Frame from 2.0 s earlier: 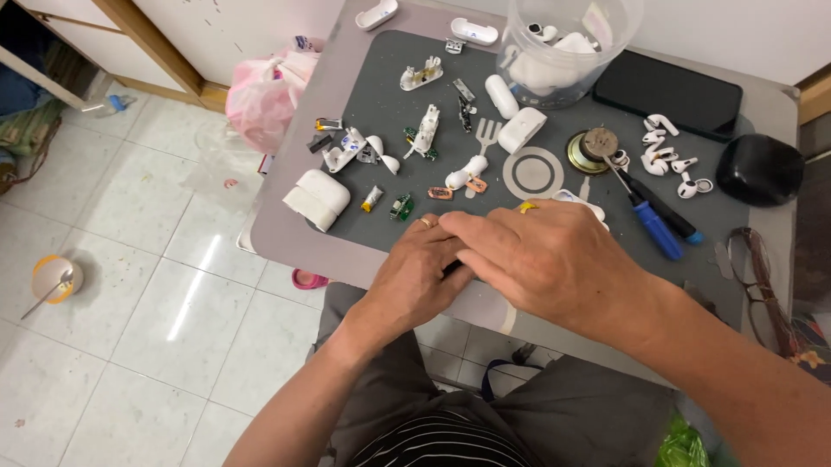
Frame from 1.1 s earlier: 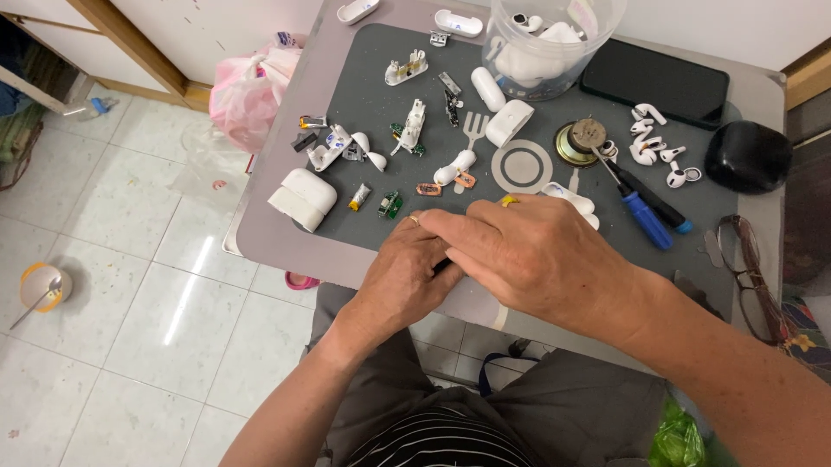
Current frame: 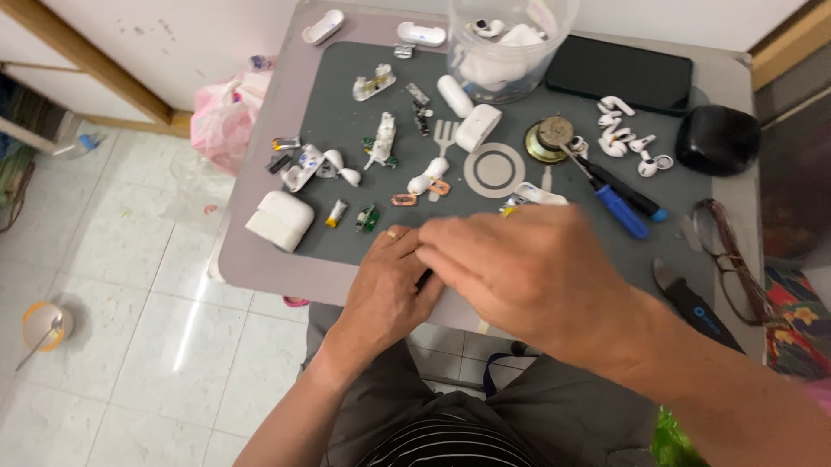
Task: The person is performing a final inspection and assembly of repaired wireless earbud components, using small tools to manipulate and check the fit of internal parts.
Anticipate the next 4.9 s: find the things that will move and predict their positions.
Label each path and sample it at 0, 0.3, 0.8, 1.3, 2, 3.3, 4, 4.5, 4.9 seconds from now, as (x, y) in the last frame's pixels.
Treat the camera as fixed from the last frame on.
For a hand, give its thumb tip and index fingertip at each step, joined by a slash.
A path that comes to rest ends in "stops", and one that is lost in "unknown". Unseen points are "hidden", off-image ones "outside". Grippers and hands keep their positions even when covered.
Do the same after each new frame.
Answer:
black precision screwdriver: hidden (535, 248) (496, 277) (649, 290) (632, 273) stops
earbud case insert with red circuit board: hidden (457, 251) (447, 259) (462, 257) (472, 262) stops
white case lid with blue writing: (555, 215) (555, 215) (555, 215) (555, 215) (555, 215) (570, 130) (643, 119) (625, 124) (673, 203)
small silver metal hinge: (515, 202) (515, 202) (515, 202) (515, 202) (515, 202) (515, 202) (520, 211) (486, 262) (455, 309)
left hand: (445, 258)/(440, 265) (446, 260)/(447, 238) (435, 268)/(444, 249) (464, 265)/(465, 244) (492, 238)/(494, 218) (558, 142)/(549, 129) (537, 198)/(499, 196) (530, 191)/(527, 186) (447, 140)/(446, 138)
right hand: (418, 248)/(436, 246) (535, 248)/(550, 237) (526, 288)/(525, 288) (689, 315)/(688, 314) (672, 278)/(673, 281) (602, 105)/(582, 86) (666, 100)/(654, 88) (655, 104)/(642, 66) (727, 193)/(699, 163)

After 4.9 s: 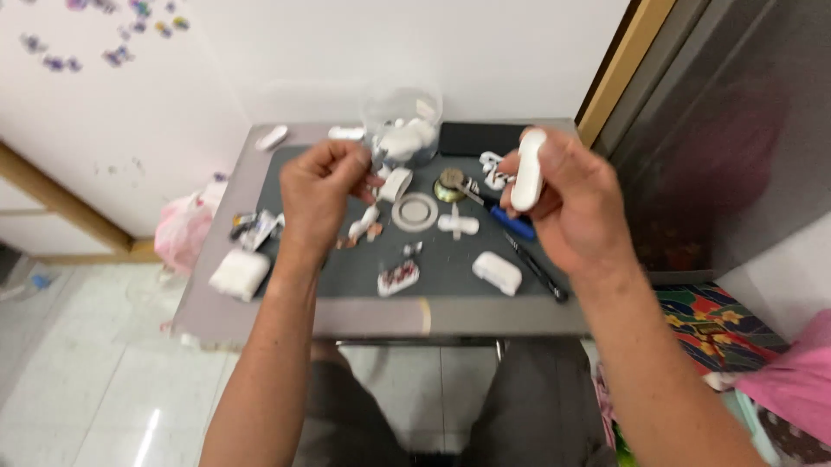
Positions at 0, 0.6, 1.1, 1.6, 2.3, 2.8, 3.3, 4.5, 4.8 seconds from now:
white case lid with blue writing: (528, 170) (486, 404) outside outside outside outside outside outside outside
small silver metal hinge: (400, 302) (353, 368) outside outside outside outside outside outside outside
left hand: (365, 155)/(365, 156) (333, 401)/(340, 359) outside outside outside outside outside outside outside
right hand: (548, 148)/(531, 138) (504, 413)/(483, 377) outside outside outside outside outside outside outside

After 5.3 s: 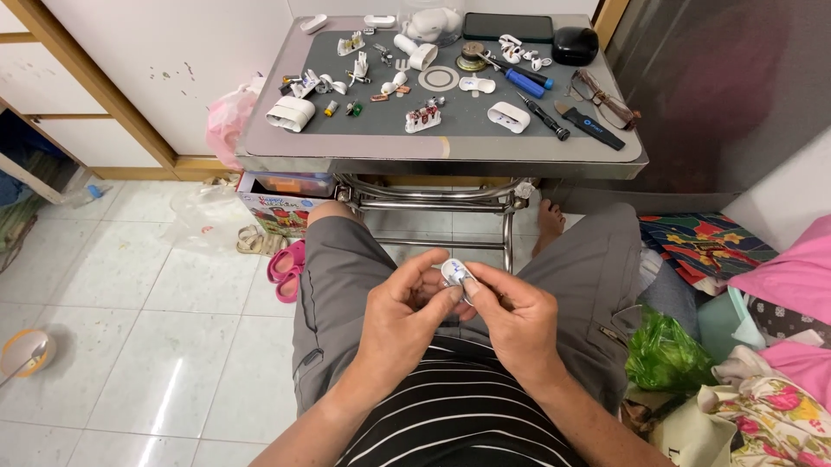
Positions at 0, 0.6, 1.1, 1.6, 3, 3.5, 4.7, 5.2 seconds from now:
white case lid with blue writing: (458, 278) (462, 278) (470, 286) (474, 288) (463, 294) (467, 292) (479, 286) (474, 284)
small silver metal hinge: (458, 280) (463, 281) (469, 285) (468, 292) (467, 300) (469, 301) (481, 295) (477, 296)
left hand: (461, 293)/(449, 253) (454, 293)/(448, 251) (457, 299)/(452, 257) (460, 300)/(460, 278) (462, 296)/(465, 277) (456, 295)/(464, 275) (476, 302)/(492, 293) (466, 291)/(480, 292)
right hand: (468, 285)/(466, 261) (475, 295)/(465, 262) (489, 302)/(475, 267) (490, 304)/(477, 274) (484, 302)/(467, 274) (503, 291)/(466, 275) (507, 281)/(487, 264) (495, 285)/(480, 265)

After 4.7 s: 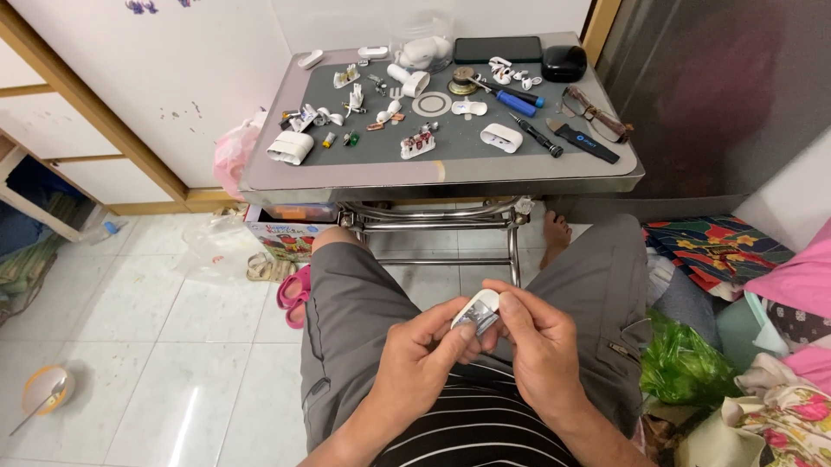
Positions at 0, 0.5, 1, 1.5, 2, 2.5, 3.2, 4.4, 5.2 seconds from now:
white case lid with blue writing: (476, 309) (471, 307) (464, 310) (465, 325) (458, 326) (460, 324) (460, 334) (468, 318) (472, 317)
small silver metal hinge: (479, 318) (475, 319) (464, 322) (460, 337) (458, 329) (459, 327) (458, 341) (467, 324) (462, 334)
left hand: (472, 326)/(489, 316) (463, 315)/(478, 315) (457, 315)/(471, 305) (461, 320)/(481, 330) (462, 315)/(474, 343) (459, 314)/(472, 328) (461, 327)/(474, 335) (455, 330)/(472, 296) (454, 328)/(465, 305)
right hand: (505, 302)/(484, 286) (493, 307)/(478, 287) (473, 331)/(472, 290) (463, 334)/(458, 296) (471, 308)/(453, 305) (477, 296)/(456, 294) (477, 310)/(458, 304) (483, 321)/(465, 289) (469, 321)/(460, 309)

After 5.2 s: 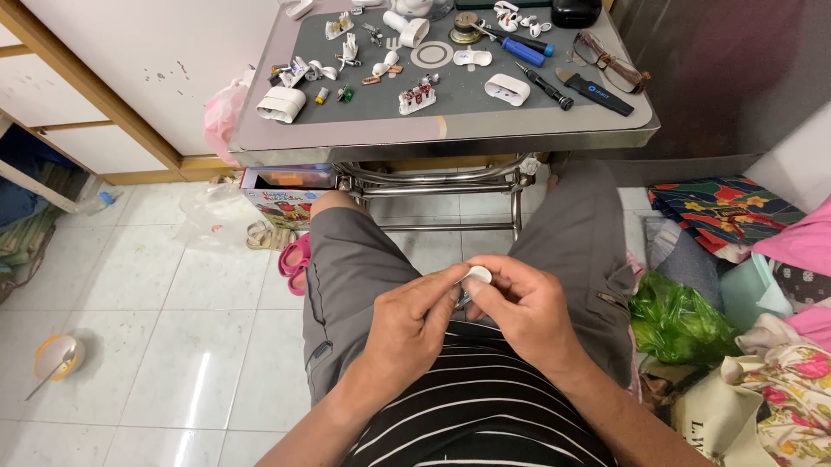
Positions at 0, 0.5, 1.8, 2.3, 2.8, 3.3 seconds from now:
small silver metal hinge: (464, 297) (471, 289) (477, 297) (466, 281) (476, 292) (471, 279)
left hand: (454, 291)/(466, 267) (460, 287)/(469, 265) (467, 288)/(482, 272) (453, 270)/(472, 253) (456, 290)/(476, 256) (453, 270)/(468, 237)
right hand: (470, 284)/(462, 272) (480, 279)/(474, 278) (499, 289)/(471, 271) (480, 285)/(472, 273) (486, 287)/(465, 267) (476, 289)/(461, 279)

